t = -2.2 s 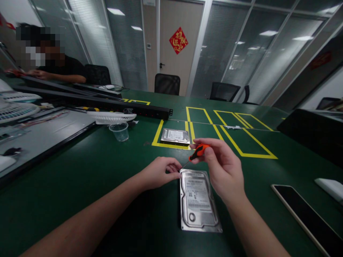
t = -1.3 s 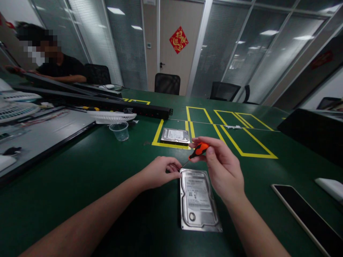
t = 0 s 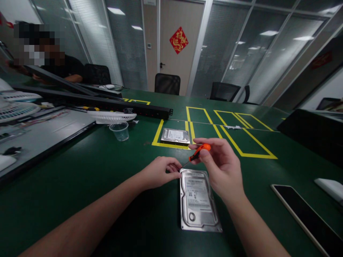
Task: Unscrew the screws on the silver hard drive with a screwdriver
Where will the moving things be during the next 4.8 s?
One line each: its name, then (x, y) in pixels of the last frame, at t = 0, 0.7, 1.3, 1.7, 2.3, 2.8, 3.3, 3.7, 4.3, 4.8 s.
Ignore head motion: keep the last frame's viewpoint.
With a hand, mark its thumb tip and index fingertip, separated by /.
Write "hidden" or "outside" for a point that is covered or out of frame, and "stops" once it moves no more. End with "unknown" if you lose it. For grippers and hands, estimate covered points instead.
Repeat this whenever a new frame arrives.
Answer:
right hand: (202, 150)/(202, 142) (204, 150)/(197, 139) (201, 151)/(198, 142) (203, 152)/(196, 140) (202, 152)/(194, 140) (202, 151)/(196, 140) (204, 151)/(194, 141) (200, 152)/(196, 144) (204, 150)/(197, 141) (203, 150)/(196, 140)

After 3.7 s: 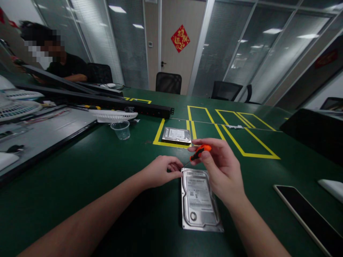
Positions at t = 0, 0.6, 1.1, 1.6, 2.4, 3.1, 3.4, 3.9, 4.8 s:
right hand: (202, 151)/(198, 143) (207, 150)/(199, 140) (205, 150)/(198, 139) (204, 150)/(199, 136) (198, 152)/(203, 142) (205, 149)/(200, 136) (200, 151)/(205, 142) (201, 151)/(204, 141) (206, 148)/(202, 141)

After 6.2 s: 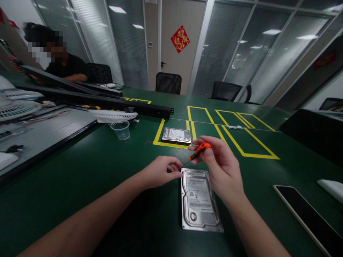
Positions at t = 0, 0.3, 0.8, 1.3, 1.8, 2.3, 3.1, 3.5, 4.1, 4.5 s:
right hand: (206, 149)/(202, 138) (202, 150)/(203, 144) (204, 150)/(202, 143) (206, 148)/(201, 142) (205, 149)/(204, 144) (205, 149)/(202, 143) (207, 150)/(205, 141) (206, 149)/(202, 142) (202, 152)/(205, 144) (202, 151)/(202, 145)

